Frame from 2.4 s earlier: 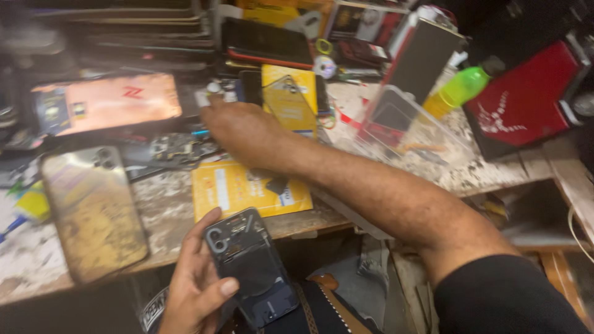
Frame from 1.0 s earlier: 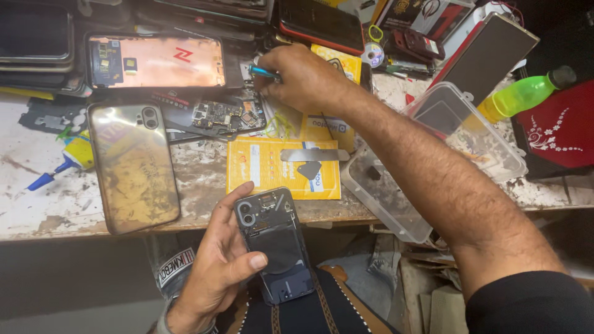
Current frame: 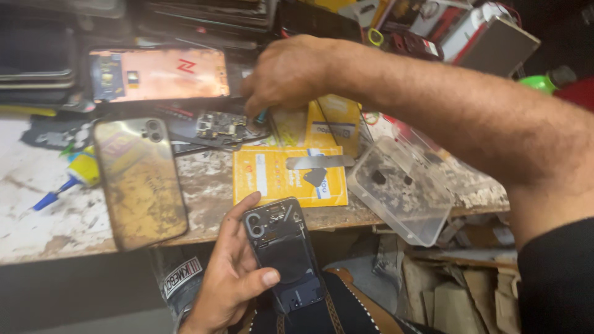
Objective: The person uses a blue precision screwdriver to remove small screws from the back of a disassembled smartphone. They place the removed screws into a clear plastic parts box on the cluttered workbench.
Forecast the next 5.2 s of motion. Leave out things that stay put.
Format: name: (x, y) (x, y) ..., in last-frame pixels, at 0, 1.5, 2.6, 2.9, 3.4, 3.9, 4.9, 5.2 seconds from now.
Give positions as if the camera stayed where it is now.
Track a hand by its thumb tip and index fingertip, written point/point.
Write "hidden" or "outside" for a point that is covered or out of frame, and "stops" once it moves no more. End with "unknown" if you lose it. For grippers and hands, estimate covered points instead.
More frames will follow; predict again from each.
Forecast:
dark smartphone with back cover removed: (284, 254) (279, 248) (274, 218) (272, 199) (270, 198) (271, 190) (267, 195) (268, 195)
blue precision screwdriver: (262, 116) (258, 90) (241, 113) (239, 115) (247, 99) (241, 108) (284, 4) (277, 85)
left hand: (276, 274)/(258, 194) (277, 275)/(258, 192) (268, 207)/(248, 151) (268, 178)/(252, 131) (277, 176)/(257, 128) (283, 167)/(259, 124) (276, 169)/(254, 124) (275, 168)/(253, 125)
right hand: (277, 108)/(254, 118) (265, 98)/(257, 91) (260, 110)/(255, 102) (252, 110)/(249, 100) (260, 104)/(257, 92) (262, 108)/(252, 96) (276, 27)/(279, 42) (274, 96)/(268, 94)

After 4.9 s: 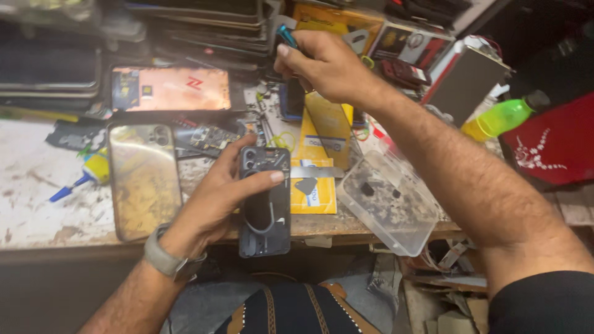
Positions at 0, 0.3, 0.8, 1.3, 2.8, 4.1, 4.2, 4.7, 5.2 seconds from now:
dark smartphone with back cover removed: (265, 201) (266, 201) (265, 219) (263, 238) (252, 260) (246, 267) (248, 268) (250, 268) (252, 269)
blue precision screwdriver: (291, 41) (281, 107) (275, 96) (251, 98) (325, 159) (319, 166) (325, 165) (341, 163) (342, 160)
left hand: (274, 177)/(258, 139) (273, 176)/(258, 140) (269, 199)/(256, 153) (263, 226)/(250, 169) (240, 254)/(231, 197) (234, 263)/(224, 202) (236, 265)/(226, 204) stops
right hand: (282, 59)/(284, 71) (278, 116)/(272, 114) (271, 115)/(273, 106) (253, 106)/(259, 97) (322, 155)/(322, 135) (298, 182)/(296, 174) (305, 180)/(303, 174) (325, 178)/(319, 174) (328, 169)/(317, 169)

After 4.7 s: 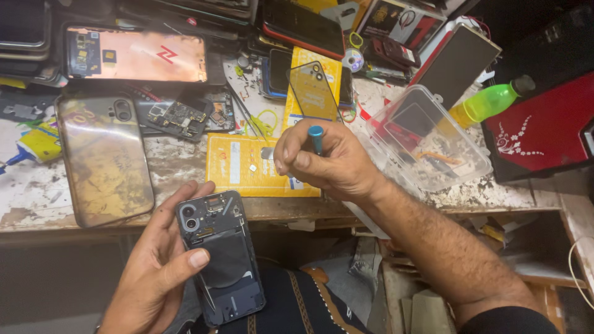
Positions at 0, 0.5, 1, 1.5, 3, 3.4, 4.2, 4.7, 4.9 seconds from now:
dark smartphone with back cover removed: (222, 258) (224, 259) (226, 259) (225, 256) (219, 264) (228, 267) (275, 264) (311, 258) (325, 265)
blue precision screwdriver: (317, 143) (320, 140) (317, 138) (448, 117) (287, 140) (327, 140) (427, 208) (444, 203) (419, 188)
tiny metal bracket: (252, 168) (252, 168) (252, 168) (252, 168) (256, 170) (284, 163) (360, 183) (402, 194) (366, 181)
left hand: (202, 256)/(196, 187) (204, 260)/(199, 189) (208, 259)/(200, 188) (211, 258)/(204, 190) (207, 264)/(193, 195) (213, 271)/(201, 200) (268, 259)/(263, 192) (316, 247)/(298, 182) (323, 265)/(311, 187)
right hand: (299, 160)/(293, 156) (304, 150)/(292, 150) (301, 149)/(291, 152) (428, 128)/(416, 127) (288, 134)/(288, 119) (336, 133)/(338, 115) (424, 214)/(432, 207) (443, 206)/(458, 197) (426, 189)/(446, 177)

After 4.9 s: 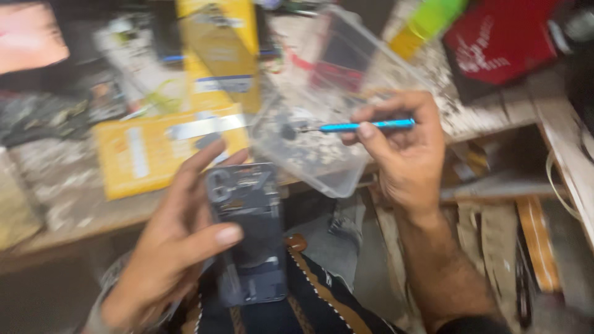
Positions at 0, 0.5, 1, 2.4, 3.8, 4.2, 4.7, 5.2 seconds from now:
dark smartphone with back cover removed: (249, 234) (202, 262) (224, 239) (136, 134) stops
blue precision screwdriver: (357, 126) (288, 167) (285, 163) (330, 97) hidden (329, 79) (336, 122) (332, 129)
tiny metal bracket: (303, 128) hidden hidden hidden hidden hidden (289, 108) (287, 121)
left hand: (234, 237)/(222, 148) (222, 219)/(217, 195) (217, 209)/(218, 187) unknown
right hand: (365, 126)/(386, 107) (298, 163)/(318, 144) (294, 169)/(316, 147) (355, 113)/(375, 99) (307, 51)/(327, 31) (324, 78)/(344, 61) (343, 124)/(365, 111) (347, 131)/(364, 118)

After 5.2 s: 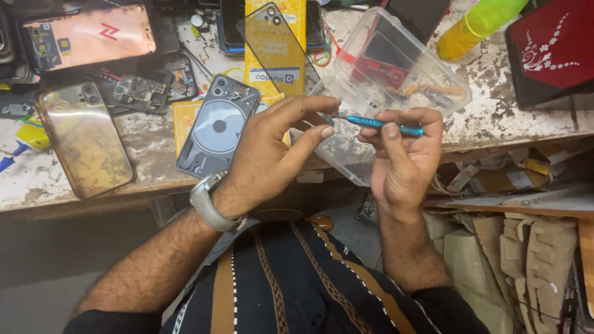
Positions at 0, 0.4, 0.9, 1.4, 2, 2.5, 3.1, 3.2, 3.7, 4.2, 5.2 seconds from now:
blue precision screwdriver: (377, 124) (377, 123) (379, 124) (378, 123) (378, 123) (375, 122) (365, 120) (365, 122) (368, 124) (369, 121) (387, 142)
left hand: (329, 131)/(333, 103) (332, 124)/(340, 105) (328, 120)/(336, 105) (324, 114)/(331, 104) (327, 116)/(328, 103) (324, 114)/(331, 104) (317, 107)/(317, 98) (318, 104)/(318, 95) (317, 99)/(315, 90) (319, 102)/(317, 92) (313, 119)/(311, 101)
right hand: (392, 127)/(410, 114) (392, 122)/(403, 115) (393, 125)/(406, 117) (392, 126)/(404, 118) (392, 126)/(406, 117) (390, 126)/(399, 119) (383, 124)/(388, 119) (381, 125)/(386, 119) (379, 130)/(393, 124) (380, 132)/(392, 126) (393, 148)/(418, 147)

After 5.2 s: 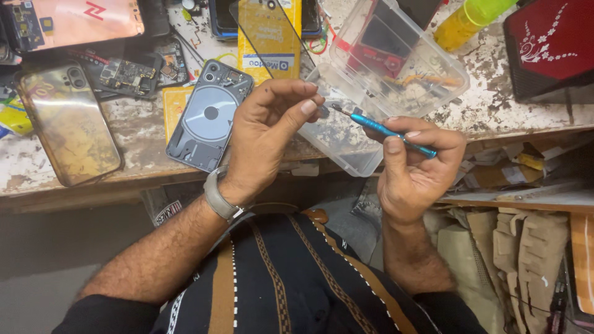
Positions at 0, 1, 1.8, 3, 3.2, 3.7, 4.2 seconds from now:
dark smartphone with back cover removed: (210, 115) (210, 115) (210, 115) (203, 102) (186, 101) (180, 122) (190, 133)
blue precision screwdriver: (385, 132) (374, 134) (374, 135) (376, 128) (379, 129) (385, 122) (382, 116)
tiny metal bracket: (336, 108) (325, 110) (325, 111) (332, 103) (334, 104) (344, 96) (341, 92)
left hand: (310, 106)/(308, 88) (306, 109)/(300, 91) (307, 107)/(301, 88) (222, 130)/(177, 83) (218, 127)/(162, 69) (133, 90)/(164, 87) (161, 106)/(176, 110)
right hand: (391, 138)/(416, 137) (377, 139)/(403, 139) (377, 140)/(404, 135) (380, 133)/(404, 132) (384, 134)/(407, 133) (391, 123)/(414, 121) (388, 114)/(406, 116)

